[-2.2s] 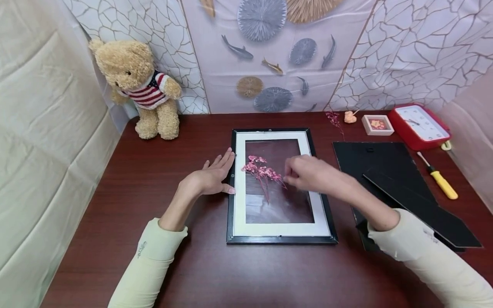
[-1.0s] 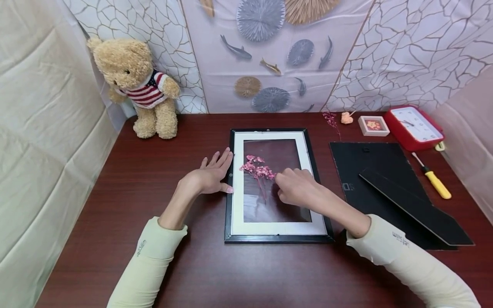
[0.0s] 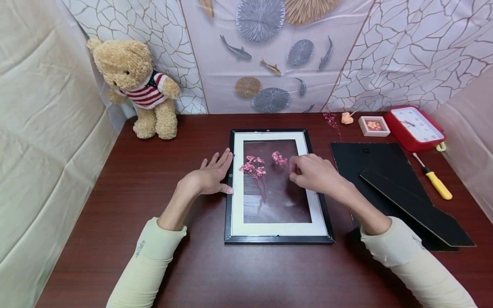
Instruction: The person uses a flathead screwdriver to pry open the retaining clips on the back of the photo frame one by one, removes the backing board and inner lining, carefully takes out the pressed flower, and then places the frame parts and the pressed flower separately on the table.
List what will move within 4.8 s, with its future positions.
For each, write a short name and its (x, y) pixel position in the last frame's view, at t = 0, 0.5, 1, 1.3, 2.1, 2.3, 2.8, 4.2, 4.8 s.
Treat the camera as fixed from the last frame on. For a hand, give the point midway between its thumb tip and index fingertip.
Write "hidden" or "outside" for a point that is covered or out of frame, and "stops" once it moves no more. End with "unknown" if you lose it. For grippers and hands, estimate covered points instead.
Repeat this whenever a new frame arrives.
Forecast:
small pink pressed flower sprig: (280, 159) (303, 134) (320, 127) (324, 125) stops
larger pink pressed flower sprig: (254, 169) (254, 169) (254, 169) (254, 169) (254, 169) (254, 169) (254, 169) (259, 157) (315, 125)
right hand: (298, 176) (316, 149) (330, 138) (334, 136) (313, 144) (285, 170) (267, 194) (290, 187) (332, 152)

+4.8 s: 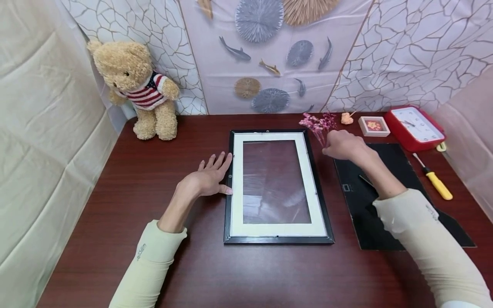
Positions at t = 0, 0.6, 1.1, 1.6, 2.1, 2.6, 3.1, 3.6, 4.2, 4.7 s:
white mat board: (275, 181) (275, 181) (275, 181) (275, 181) (275, 181) (263, 183) stops
black photo frame: (275, 183) (275, 183) (275, 183) (275, 183) (275, 183) (264, 185) stops
clear plastic sheet: (275, 182) (275, 182) (275, 182) (275, 182) (275, 182) (264, 184) stops
right hand: (331, 153) (326, 142) (321, 151) (314, 171) (315, 172) (306, 176) (304, 177) stops

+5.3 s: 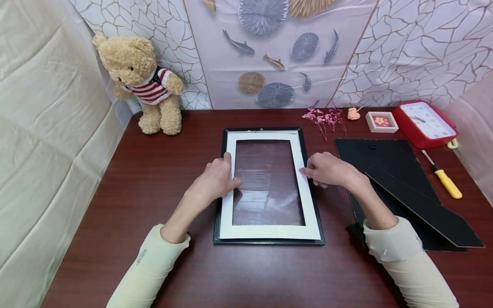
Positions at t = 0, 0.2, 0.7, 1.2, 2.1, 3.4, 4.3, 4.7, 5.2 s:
white mat board: (267, 181) (265, 181) (267, 180) (287, 169) (352, 175) (366, 179) stops
left hand: (238, 170) (238, 170) (236, 171) (251, 174) (308, 180) (334, 181) (291, 161) (220, 155) (227, 172)
right hand: (309, 176) (308, 178) (310, 178) (331, 167) (394, 176) (403, 177) (375, 171) (314, 185) (308, 178)

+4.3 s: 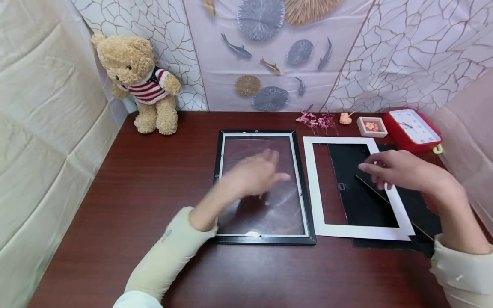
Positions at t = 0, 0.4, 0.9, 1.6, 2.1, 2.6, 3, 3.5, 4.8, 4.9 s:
left hand: (285, 162) (215, 156) (222, 172) (220, 163) (218, 152) (221, 147) (224, 150) (226, 167) stops
right hand: (365, 173) (307, 186) (302, 179) stops

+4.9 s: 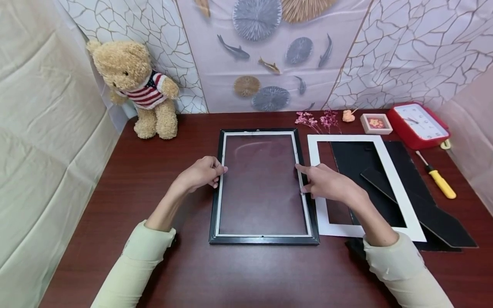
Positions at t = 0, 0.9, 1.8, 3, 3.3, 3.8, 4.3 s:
clear plastic sheet: (261, 181) (257, 180) (250, 173) (202, 172) (181, 179) (173, 181) (174, 187)
left hand: (228, 173) (225, 172) (215, 165) (169, 161) (152, 168) (145, 171) (151, 172)
right hand: (302, 178) (301, 177) (294, 181) (244, 167) (226, 176) (219, 189) (219, 194)

